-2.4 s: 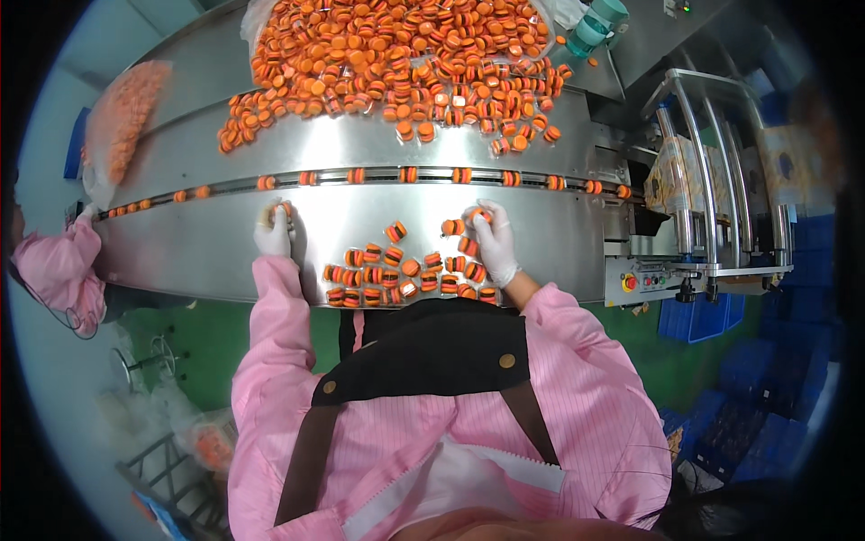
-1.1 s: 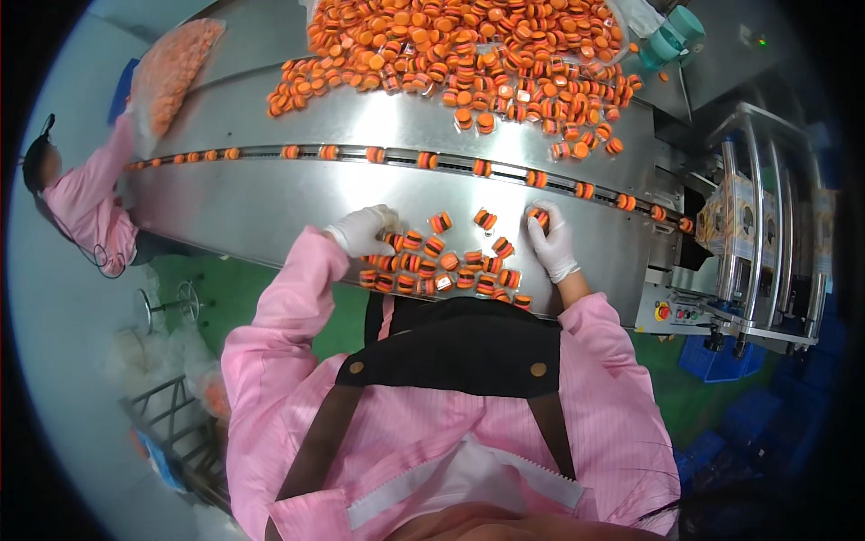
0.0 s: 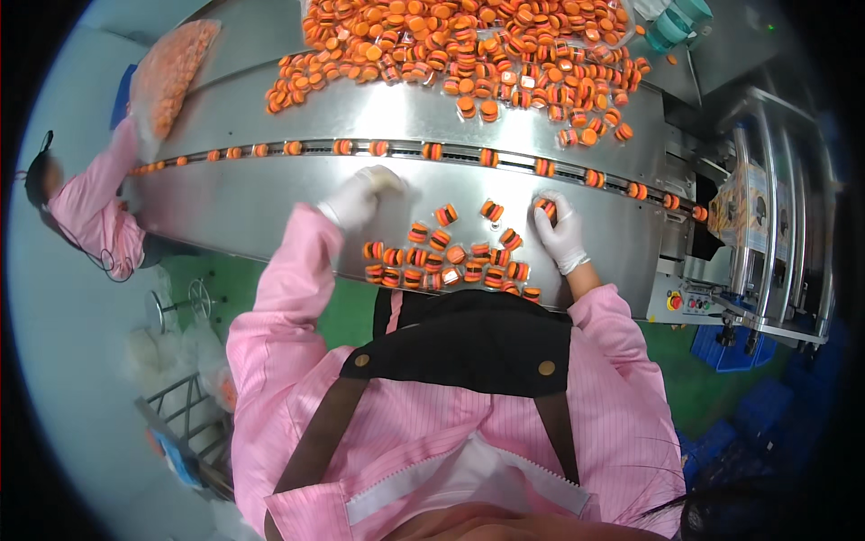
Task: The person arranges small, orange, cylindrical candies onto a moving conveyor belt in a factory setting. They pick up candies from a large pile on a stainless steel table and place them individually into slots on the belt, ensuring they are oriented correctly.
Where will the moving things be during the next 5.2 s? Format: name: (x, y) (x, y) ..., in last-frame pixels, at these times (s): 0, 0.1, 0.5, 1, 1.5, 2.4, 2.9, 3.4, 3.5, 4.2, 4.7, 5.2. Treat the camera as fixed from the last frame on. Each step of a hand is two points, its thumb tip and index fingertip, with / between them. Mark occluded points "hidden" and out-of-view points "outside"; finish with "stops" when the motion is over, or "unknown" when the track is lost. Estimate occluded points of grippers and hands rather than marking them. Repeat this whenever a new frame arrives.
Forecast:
orange burger-shaped candy: (545, 208) (545, 208) (547, 207) (549, 205) (550, 204) (549, 202) (548, 203) (547, 203) (547, 202) (548, 203) (557, 193) hidden
orange burger-shaped candy: (418, 233) (418, 233) (416, 233) (342, 177) (319, 176) (324, 144) (396, 146) stops
orange burger-shaped candy: (439, 239) (439, 239) (439, 239) (439, 239) (439, 239) (439, 239) (413, 209) (309, 154) (317, 155) (629, 196) stops
orange burger-shaped candy: (373, 250) (373, 250) (373, 250) (373, 250) (373, 250) (373, 250) (373, 250) (373, 250) (373, 250) (372, 252) (360, 228) (356, 235)
left hand: (385, 195)/(401, 190) (408, 228)/(423, 228) (415, 242)/(430, 230) (346, 180)/(342, 171) (322, 179)/(317, 170) (315, 136)/(306, 134) (420, 198)/(422, 186) (308, 136)/(310, 133) (313, 139)/(311, 138) (372, 258)/(370, 240) (366, 225)/(360, 212) (364, 227)/(359, 213)
right hand: (537, 208)/(541, 196) (538, 209)/(542, 197) (540, 209)/(543, 196) (542, 207)/(544, 194) (544, 205)/(546, 193) (542, 205)/(546, 192) (542, 203)/(544, 191) (541, 204)/(543, 191) (541, 204)/(543, 191) (541, 204)/(543, 191) (549, 194)/(548, 182) (382, 500)/(375, 493)

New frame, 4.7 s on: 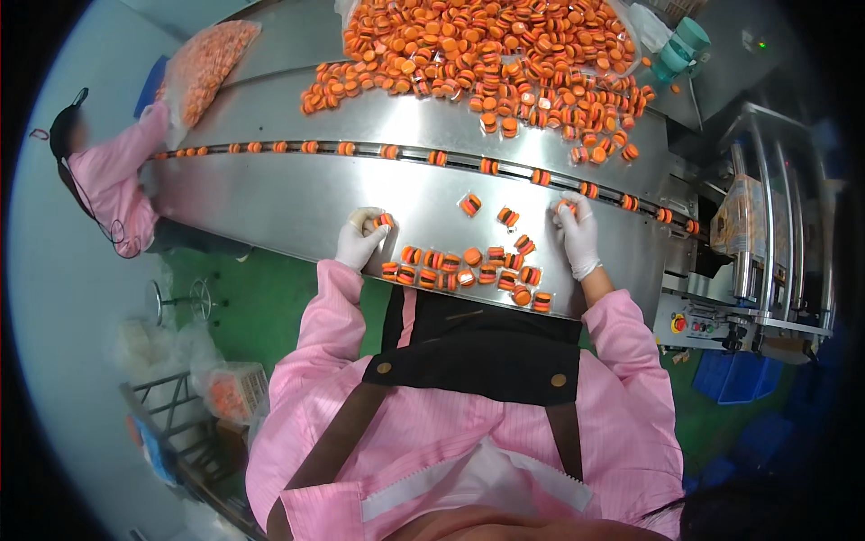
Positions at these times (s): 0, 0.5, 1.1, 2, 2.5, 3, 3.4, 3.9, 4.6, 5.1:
orange burger-shaped candy: (568, 208) hidden hidden (552, 210) (571, 237) stops
orange burger-shaped candy: (384, 220) (381, 223) (385, 223) (314, 175) (333, 129) (333, 91) stops
orange burger-shaped candy: hidden hidden hidden hidden (311, 109) (306, 110) (297, 103) (285, 133) (512, 157) (675, 210)
left hand: (384, 230)/(380, 217) (382, 231)/(378, 218) (382, 232)/(380, 219) (331, 183)/(328, 171) (348, 150)/(344, 151) (345, 114)/(341, 104) (325, 115)/(306, 109) (304, 137)/(289, 143) (348, 105)/(340, 98) (378, 104)/(362, 96)
right hand: (560, 208)/(559, 198) (383, 489)/(377, 480) (382, 472)/(372, 465) (544, 214)/(541, 202) (566, 234)/(564, 224) stops

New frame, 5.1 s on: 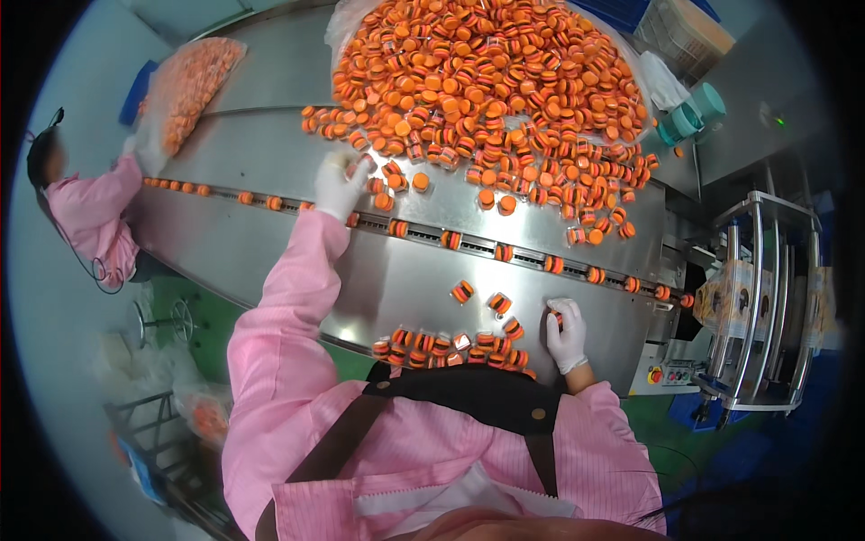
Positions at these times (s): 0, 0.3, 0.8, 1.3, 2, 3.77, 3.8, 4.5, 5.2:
orange burger-shaped candy: (383, 202) (391, 204) (269, 193) (317, 212) (675, 324) stops
orange burger-shaped candy: hidden hidden (377, 185) (377, 185) (375, 184) (354, 236) stops
left hand: (369, 164)/(352, 152) (397, 203)/(389, 191) (266, 184)/(270, 181) (311, 199)/(306, 201) (380, 189)/(374, 173) (362, 237)/(357, 227) stops

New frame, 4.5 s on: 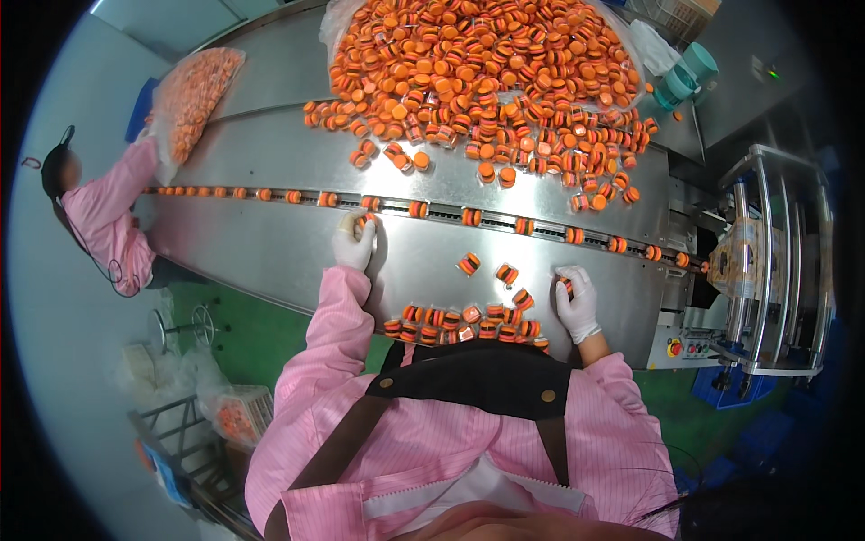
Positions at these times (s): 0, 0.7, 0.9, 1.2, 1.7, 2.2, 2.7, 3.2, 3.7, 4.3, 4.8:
orange burger-shaped candy: hidden hidden hidden hidden hidden hidden hidden hidden (510, 84) (518, 104) (510, 261)
right hand: (562, 284)/(559, 272) (562, 284)/(559, 272) (562, 284)/(559, 272) (562, 284)/(559, 272) (562, 284)/(559, 272) (561, 283)/(558, 271) (570, 251)/(573, 219) (527, 107)/(518, 101) (524, 107)/(517, 101) (517, 118)/(521, 105) (500, 271)/(514, 262)

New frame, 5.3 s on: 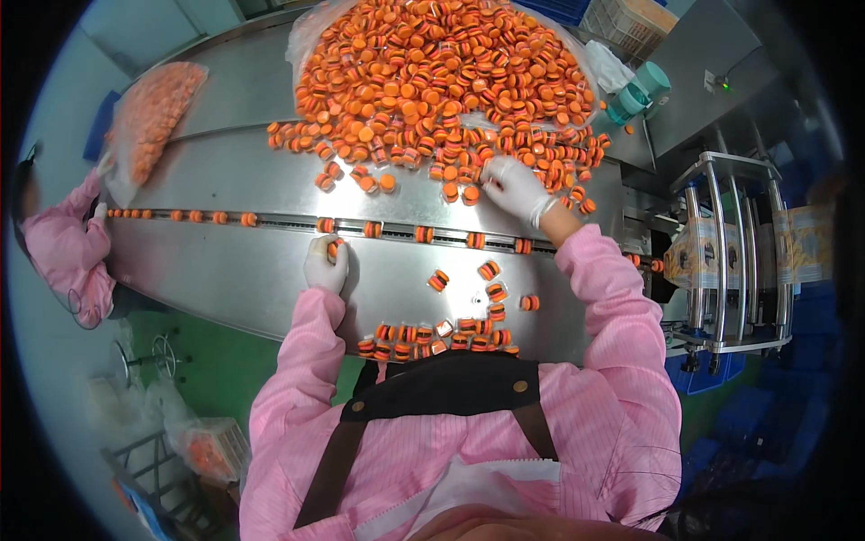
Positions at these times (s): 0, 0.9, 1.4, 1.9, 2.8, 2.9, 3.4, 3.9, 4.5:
orange burger-shaped candy: (334, 249) (334, 250) (333, 250) (333, 249) (332, 251) (333, 249) (316, 246) stops
orange burger-shaped candy: hidden (464, 155) (455, 158) (474, 243) (546, 254) (559, 256) (559, 256) (559, 256) hidden
orange burger-shaped candy: (470, 193) (470, 193) (470, 193) (470, 193) (467, 204) (441, 212) (356, 224) (383, 230) (383, 230)
left hand: (343, 245)/(336, 239) (343, 247)/(336, 242) (343, 246)/(337, 239) (343, 245)/(338, 240) (341, 246)/(335, 240) (341, 244)/(336, 239) (325, 241)/(321, 240) stops
right hand: (489, 184)/(490, 182) (468, 168)/(471, 151) (465, 163)/(468, 148) (481, 240)/(491, 238) (463, 213)/(465, 204) (438, 218)/(442, 207) (356, 225)/(364, 216) (470, 192)/(471, 173) (457, 192)/(462, 182)

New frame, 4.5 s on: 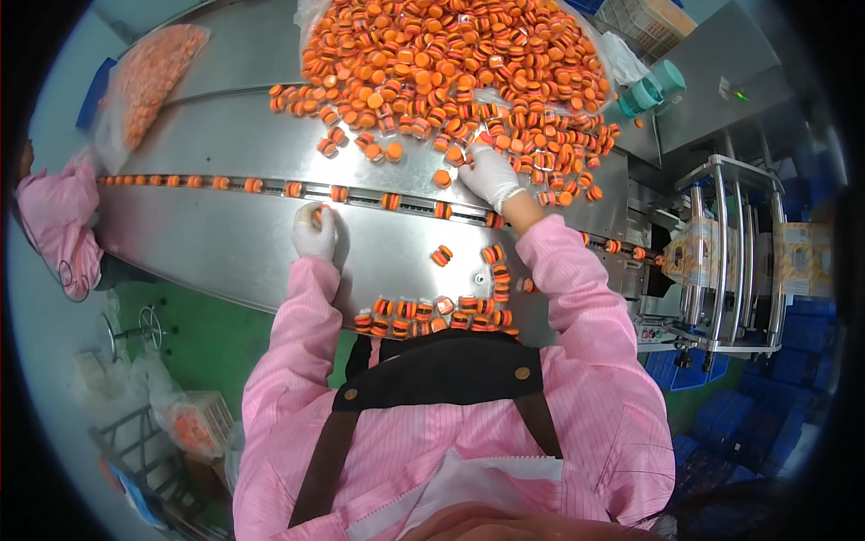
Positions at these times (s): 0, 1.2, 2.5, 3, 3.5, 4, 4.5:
orange burger-shaped candy: (458, 157) (474, 271) stops
right hand: (464, 166)/(470, 157) (491, 163)/(493, 156) (495, 136)/(497, 131) (483, 150)/(487, 146) (473, 159)/(475, 153) (495, 133)/(496, 128) (487, 120)/(492, 113)

